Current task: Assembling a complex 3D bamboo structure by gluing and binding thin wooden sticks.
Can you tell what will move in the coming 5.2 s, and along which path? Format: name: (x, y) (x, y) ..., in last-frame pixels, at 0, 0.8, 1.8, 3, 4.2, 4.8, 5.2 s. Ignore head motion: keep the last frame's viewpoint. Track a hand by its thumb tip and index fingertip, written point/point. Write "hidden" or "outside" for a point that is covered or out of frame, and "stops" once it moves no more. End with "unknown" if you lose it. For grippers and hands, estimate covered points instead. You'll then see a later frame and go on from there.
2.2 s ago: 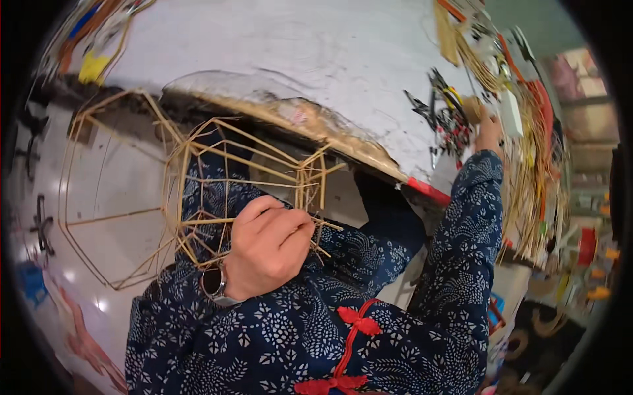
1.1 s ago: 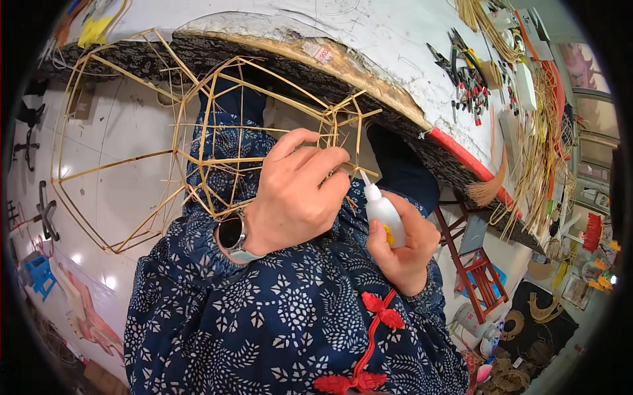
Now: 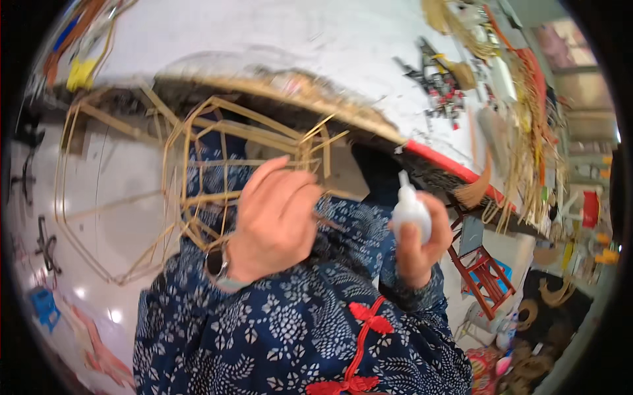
bamboo lantern frame: (193, 183) (178, 171) (162, 202) (187, 184) (169, 186) stops
white glue bottle: (410, 212) hidden hidden (471, 73) stops
thin binding string: hidden hidden hidden hidden (339, 192) (311, 191) (311, 192)
left hand: (301, 205)/(314, 191) (248, 217)/(249, 207) (253, 245)/(254, 222) (302, 183)/(307, 174) (320, 211)/(325, 203) (276, 175)/(290, 178) (280, 180)/(296, 177)
right hand: (402, 215)/(412, 188) (474, 71)/(487, 74) (319, 176)/(319, 163) (459, 117)/(458, 115) (358, 191)/(359, 187) (329, 182)/(326, 180) (322, 196)/(316, 196)

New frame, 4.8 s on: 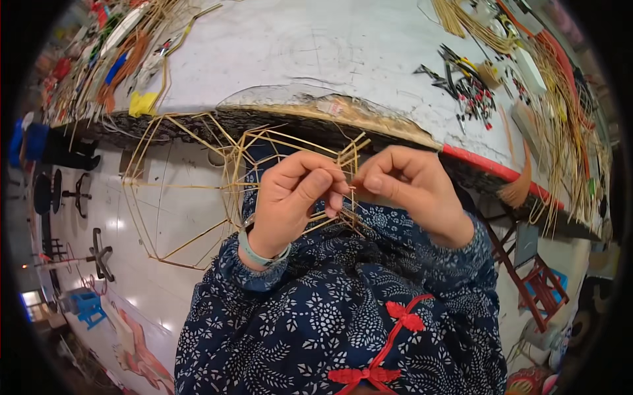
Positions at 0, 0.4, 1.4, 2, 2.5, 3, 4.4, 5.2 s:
thin binding string: (352, 187) (352, 186) (366, 186) (368, 197) (369, 199) (359, 189) (356, 191) (374, 174)
left hand: (322, 171)/(334, 176) (326, 176)/(339, 174) (339, 181)/(344, 168) (356, 214)/(359, 208) (359, 211)/(363, 199) (339, 204)/(347, 188) (354, 186)/(352, 178) (358, 191)/(358, 177)
right hand: (367, 179)/(366, 179) (360, 188)/(356, 190) (364, 188)/(361, 189) (371, 199)/(371, 192) (380, 200)/(378, 194) (378, 184)/(373, 179) (370, 187)/(363, 179) (383, 171)/(384, 162)

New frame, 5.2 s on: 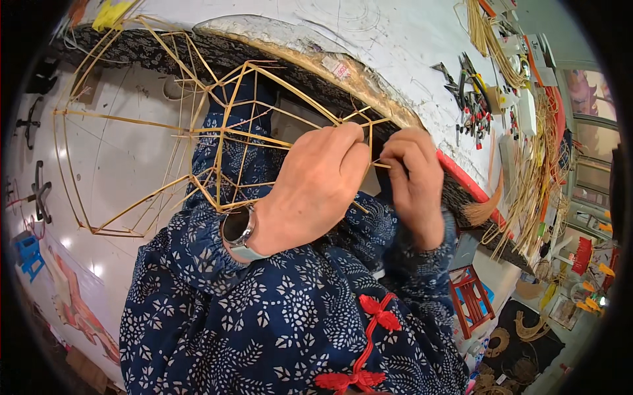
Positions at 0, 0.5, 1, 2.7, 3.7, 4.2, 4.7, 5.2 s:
bamboo lantern frame: (203, 133) (216, 129) (208, 126) (209, 141) (220, 104) (179, 142) (149, 189) hidden
white glue bottle: (515, 106) (515, 106) hidden (385, 210) hidden hidden hidden hidden
left hand: (351, 177)/(358, 162) (346, 172)/(354, 161) (346, 172)/(351, 166) (344, 178)/(344, 174) (330, 166)/(350, 153) (239, 219)/(246, 219) (81, 193)/(55, 175) (52, 272)/(50, 260)
right hand: (384, 161)/(388, 153) (440, 138)/(445, 124) (514, 99)/(511, 104) (376, 213)/(385, 191) (516, 115)/(529, 116) (359, 169)/(353, 158) (352, 200)/(348, 183) (386, 80)/(375, 62)

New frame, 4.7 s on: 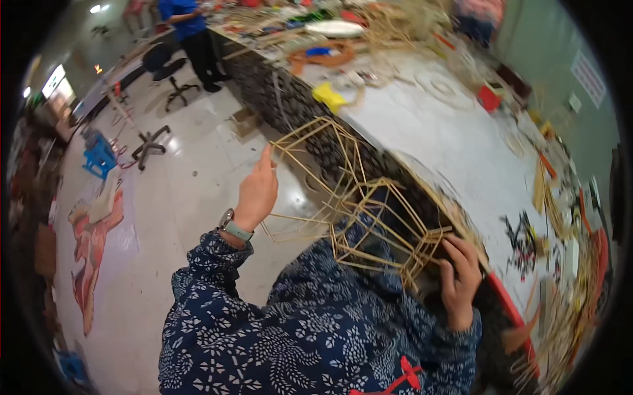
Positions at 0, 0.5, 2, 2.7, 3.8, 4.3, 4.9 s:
bamboo lantern frame: (346, 202) (179, 107) (206, 174) (218, 180) (303, 65) (490, 105) (502, 133)
left hand: (269, 173)/(262, 144) (157, 180)/(162, 175) (213, 215)/(213, 215) (215, 229)/(226, 223) (214, 18)/outside (515, 67)/(544, 62) (532, 111)/(562, 101)
right hand: (442, 258)/(444, 245) (469, 210)/(466, 201) (408, 148)/(412, 134) (404, 147)/(410, 133) (418, 119)/(428, 106) (482, 149)/(493, 143) (488, 188)/(490, 183)

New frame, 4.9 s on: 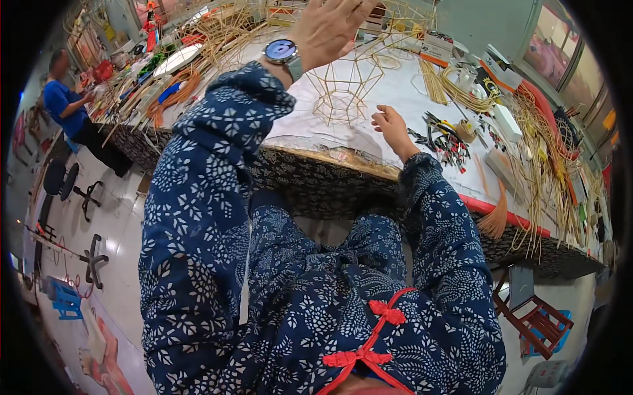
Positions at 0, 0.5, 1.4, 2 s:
bamboo lantern frame: (348, 61) (342, 58) (354, 56) (258, 79)
left hand: (357, 23)/outside (256, 122)/(239, 99) (330, 57)/(335, 29) (208, 79)/(192, 72)
right hand: (373, 115)/(375, 109) (390, 137)/(389, 135) (392, 140)/(391, 139) (402, 144)/(399, 142)

